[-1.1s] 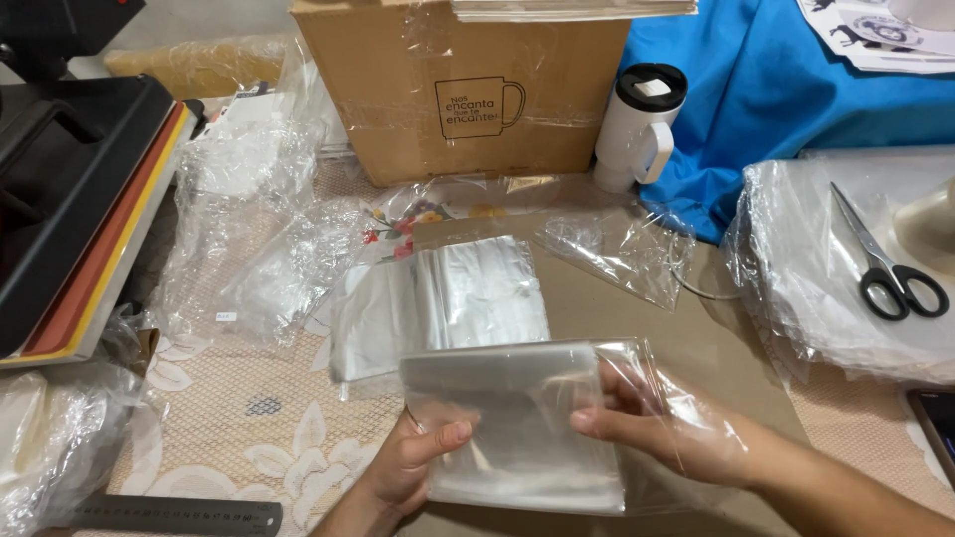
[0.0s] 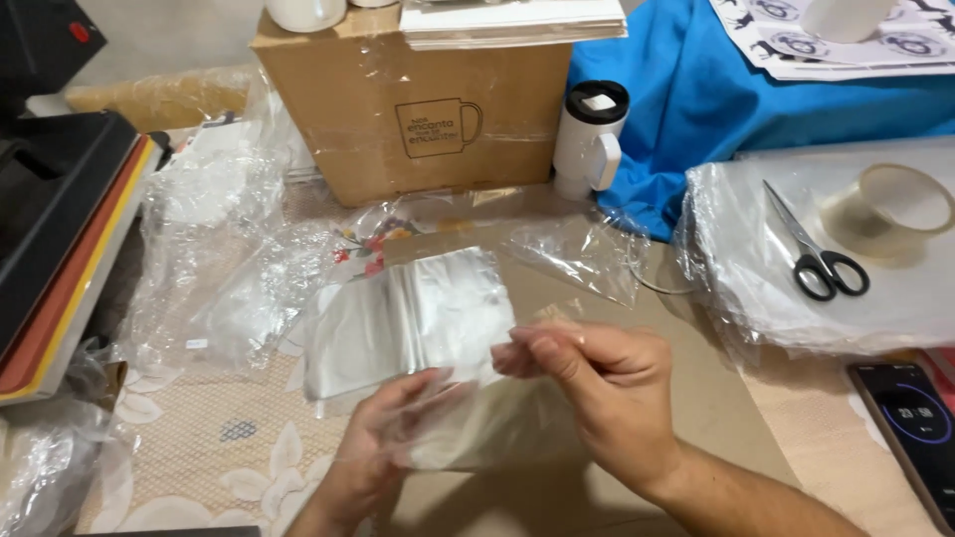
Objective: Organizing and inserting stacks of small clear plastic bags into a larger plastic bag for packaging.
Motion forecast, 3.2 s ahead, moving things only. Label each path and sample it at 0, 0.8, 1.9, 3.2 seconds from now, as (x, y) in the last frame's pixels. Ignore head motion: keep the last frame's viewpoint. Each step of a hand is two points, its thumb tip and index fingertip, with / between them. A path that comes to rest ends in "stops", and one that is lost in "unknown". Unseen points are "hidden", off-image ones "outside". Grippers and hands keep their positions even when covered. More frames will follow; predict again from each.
stack of small clear plastic bags: (485, 425) (518, 470) stops
larger clear plastic packaging bag: (492, 403) (521, 448) (504, 477) (504, 477)
roll of clear packing tape: (886, 212) (886, 212) (559, 345) (508, 355)
left hand: (408, 449)/(437, 373) (453, 330)/(466, 333) (595, 403)/(572, 327) (429, 352)/(468, 273)
right hand: (538, 340)/(517, 338) (559, 319)/(552, 315) (587, 391)/(548, 368) (529, 437)/(565, 347)

